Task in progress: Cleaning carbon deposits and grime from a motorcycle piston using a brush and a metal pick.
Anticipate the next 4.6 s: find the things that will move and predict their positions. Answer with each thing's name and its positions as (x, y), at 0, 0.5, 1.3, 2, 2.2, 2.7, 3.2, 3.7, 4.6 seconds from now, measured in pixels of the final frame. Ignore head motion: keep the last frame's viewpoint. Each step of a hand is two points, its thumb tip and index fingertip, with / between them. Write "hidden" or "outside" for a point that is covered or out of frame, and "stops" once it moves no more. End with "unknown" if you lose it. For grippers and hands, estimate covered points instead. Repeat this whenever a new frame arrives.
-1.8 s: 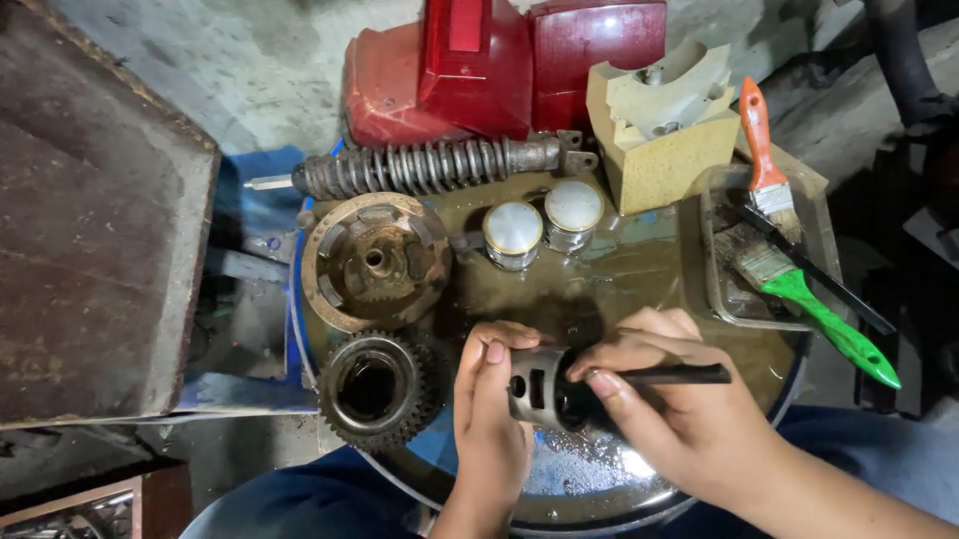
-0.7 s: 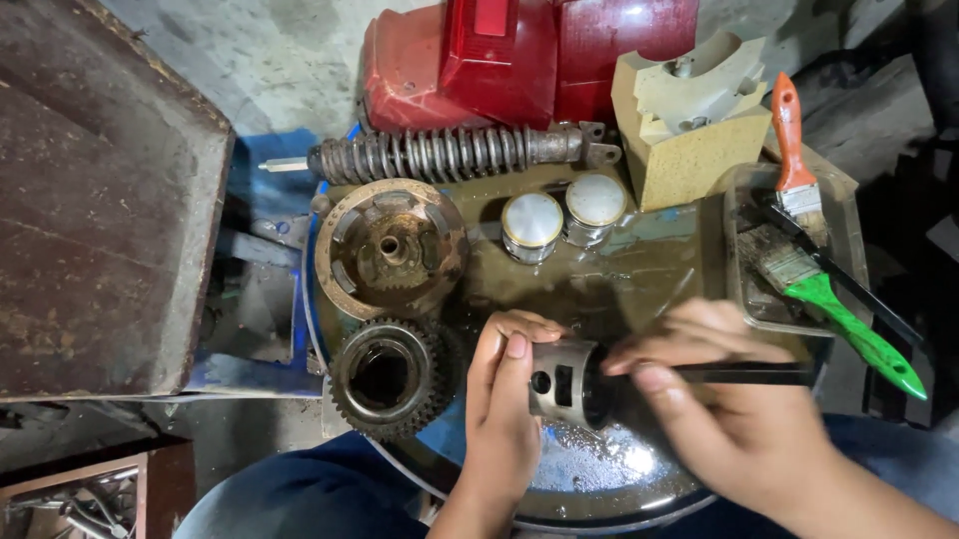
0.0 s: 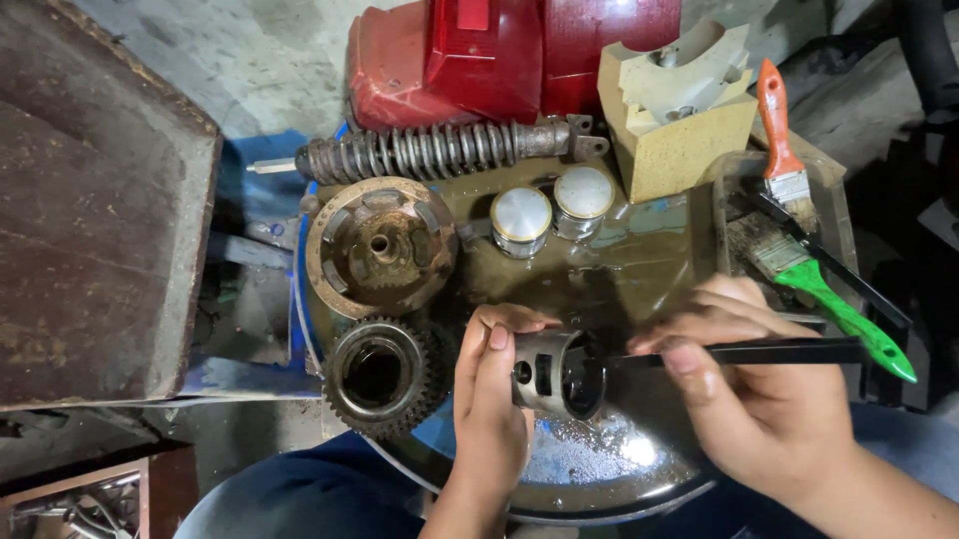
thin black cleaning brush: (734, 353) (713, 360) (712, 365) (736, 366) (670, 367) (698, 356) (731, 345) (706, 357) (676, 363)
right hand: (676, 357)/(643, 350) (656, 363)/(621, 359) (653, 364)/(619, 363) (671, 364)/(638, 357) (611, 370)/(584, 363) (635, 362)/(609, 353) (677, 350)/(652, 338) (651, 360)/(619, 351) (613, 365)/(611, 376)

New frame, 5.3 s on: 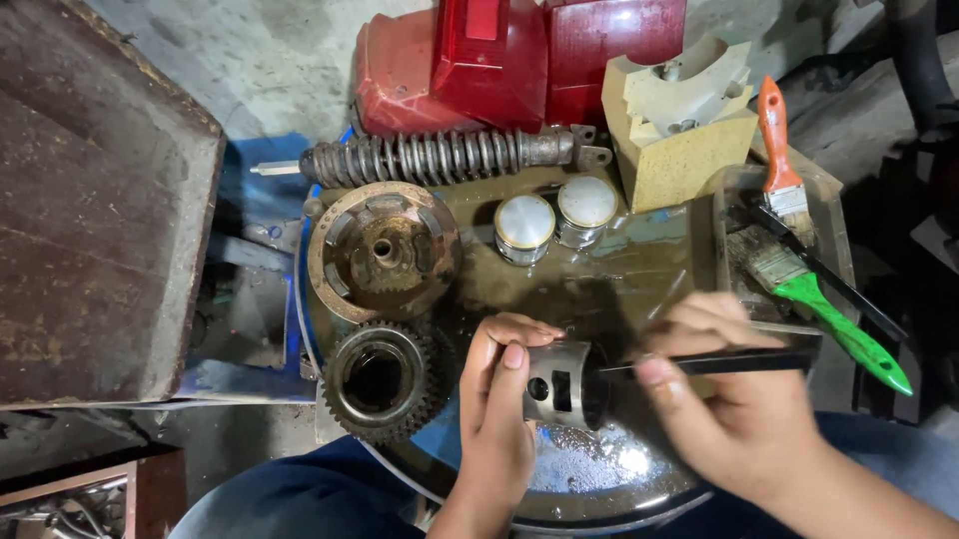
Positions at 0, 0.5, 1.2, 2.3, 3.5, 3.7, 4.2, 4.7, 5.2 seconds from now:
grimy metal piston with slotted skirt: (562, 385) (559, 383) (558, 385) (576, 426) (583, 382) (565, 386) (588, 339) (573, 326) (584, 331)
thin black cleaning brush: (701, 362) (682, 367) (707, 399) (724, 495) (771, 484) (734, 437) (784, 377) (791, 350) (751, 355)
left hand: (517, 346)/(544, 346) (513, 342)/(543, 347) (512, 341)/(535, 350) (526, 366)/(551, 381) (532, 311)/(565, 329) (516, 320)/(548, 333) (554, 275)/(577, 284) (534, 262)/(564, 276) (550, 268)/(577, 285)
right hand: (646, 366)/(649, 388) (628, 364)/(621, 376) (667, 406)/(640, 377) (719, 521)/(676, 473) (731, 500)/(686, 443) (698, 444)/(660, 399) (795, 375)/(744, 357) (809, 330)/(747, 327) (762, 356)/(719, 341)

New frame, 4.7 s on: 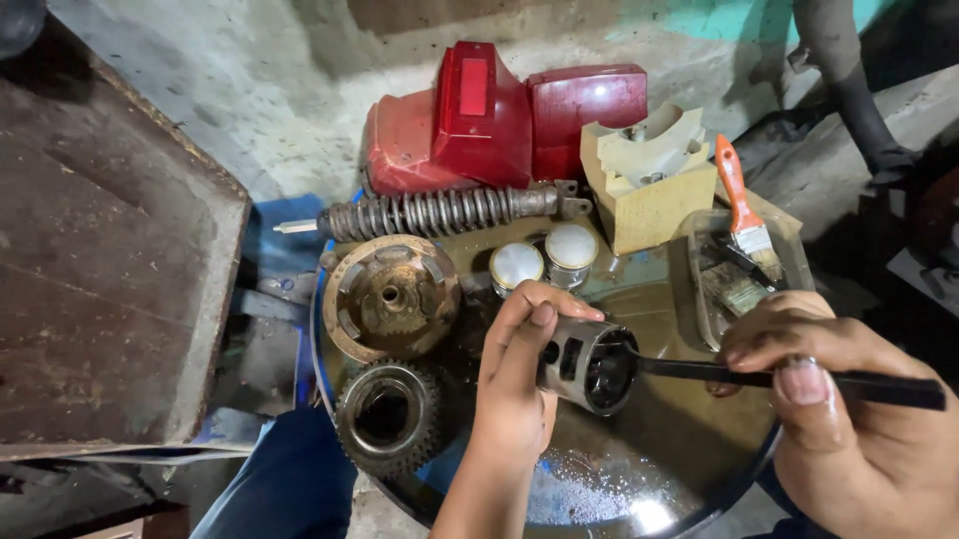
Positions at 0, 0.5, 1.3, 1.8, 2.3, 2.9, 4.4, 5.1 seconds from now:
thin black cleaning brush: (779, 380) (748, 388) (701, 394) (737, 382) (750, 391) (775, 392) (759, 394) (741, 394)
left hand: (548, 307)/(575, 319) (563, 312)/(588, 327) (547, 316)/(568, 326) (541, 317)/(561, 331) (558, 324)/(577, 332) (546, 318)/(566, 328) (550, 324)/(569, 331) (536, 322)/(556, 326)
right hand: (792, 362)/(741, 361) (757, 388)/(719, 376) (689, 386)/(656, 379) (750, 377)/(708, 362) (755, 391)/(710, 374) (781, 384)/(738, 376) (771, 384)/(735, 372) (745, 391)/(715, 378)

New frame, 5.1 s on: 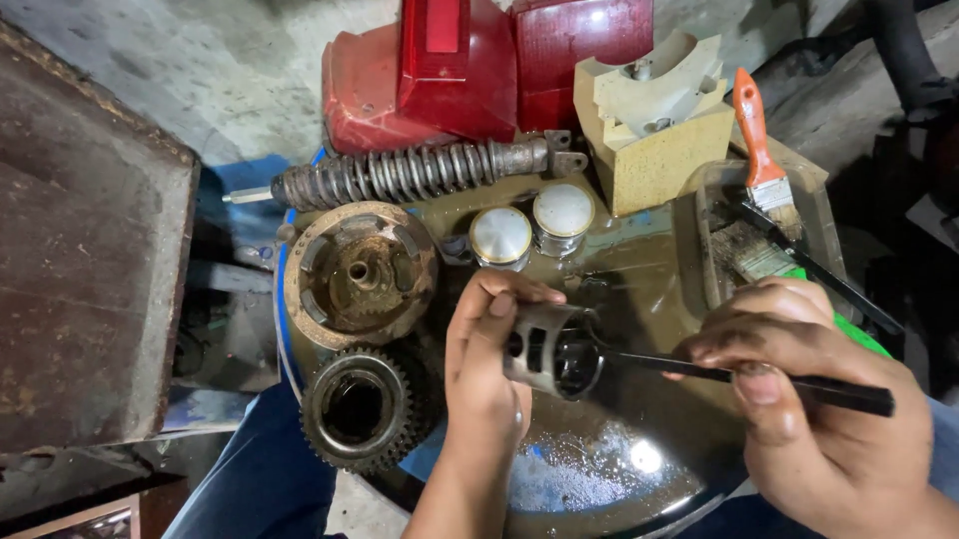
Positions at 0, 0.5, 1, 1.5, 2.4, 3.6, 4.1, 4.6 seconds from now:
grimy metal piston with slotted skirt: (551, 350) (553, 359) (547, 347) (560, 353) (552, 359) (565, 365) (555, 361) (554, 360)
thin black cleaning brush: (742, 377) (691, 387) (698, 376) (742, 378) (755, 379) (740, 359) (695, 363) (723, 367)
left hand: (507, 300)/(530, 304) (511, 302)/(538, 312) (506, 294)/(524, 301) (518, 301)/(540, 310) (502, 308)/(529, 309) (524, 313)/(551, 320) (517, 314)/(544, 315) (504, 310)/(523, 315)
right hand: (747, 375)/(711, 358) (681, 389)/(641, 375) (702, 389)/(660, 369) (748, 383)/(704, 365) (774, 373)/(735, 365) (753, 354)/(723, 336) (694, 357)/(651, 342) (737, 364)/(691, 341)

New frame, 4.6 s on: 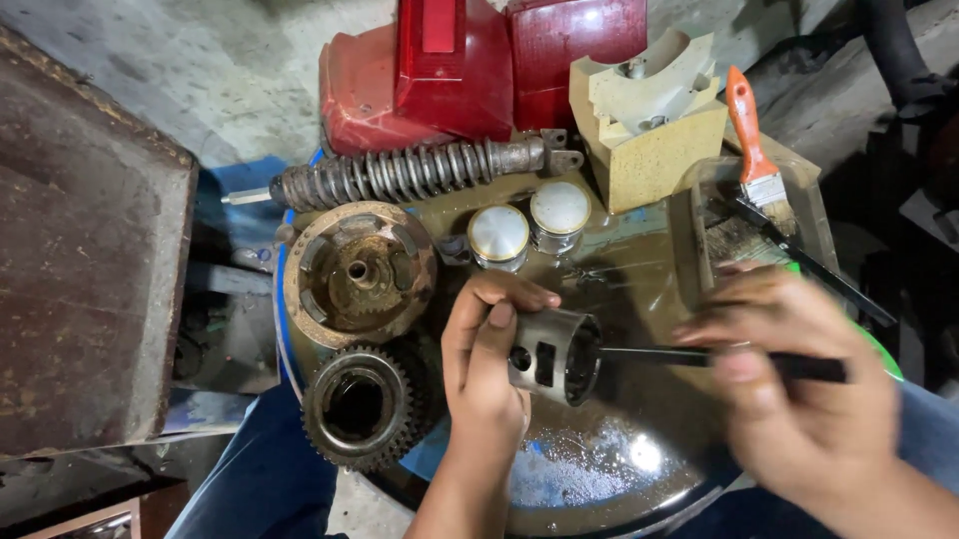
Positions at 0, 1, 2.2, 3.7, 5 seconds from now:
thin black cleaning brush: (719, 359) (696, 355) (704, 346) (709, 342) (693, 332)
right hand: (733, 355)/(688, 334) (698, 344)/(691, 373) (705, 341)/(701, 374) (720, 335)/(709, 361) (707, 318)/(697, 353)

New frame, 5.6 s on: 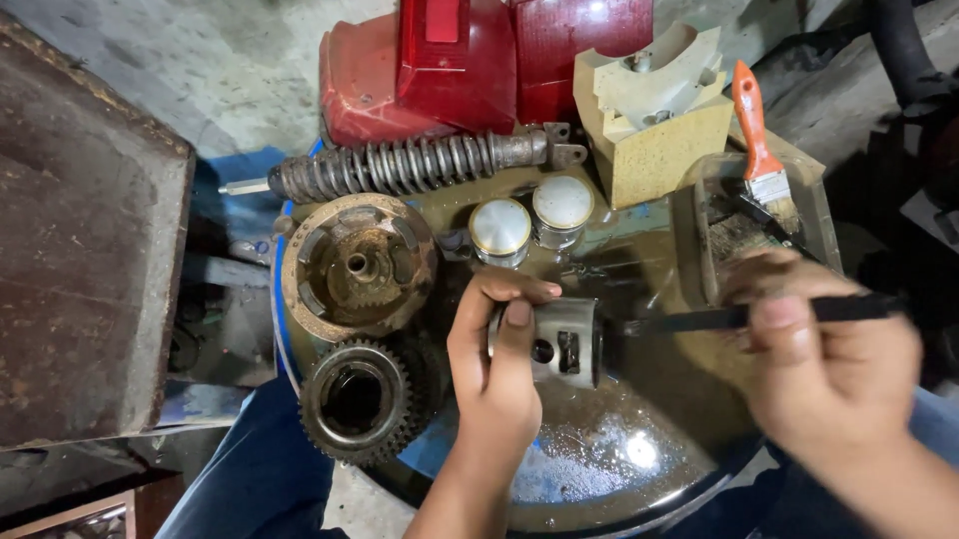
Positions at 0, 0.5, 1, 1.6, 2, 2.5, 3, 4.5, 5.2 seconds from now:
thin black cleaning brush: (757, 316) (701, 346) (733, 324) (746, 310) (753, 315) (720, 328) (696, 340) (763, 307) (688, 346)
right hand: (778, 299)/(756, 348) (706, 340)/(691, 372) (751, 313)/(736, 344) (769, 288)/(750, 330) (771, 295)/(755, 331) (729, 314)/(723, 354) (699, 329)/(687, 362) (785, 280)/(768, 324) (674, 351)/(675, 376)

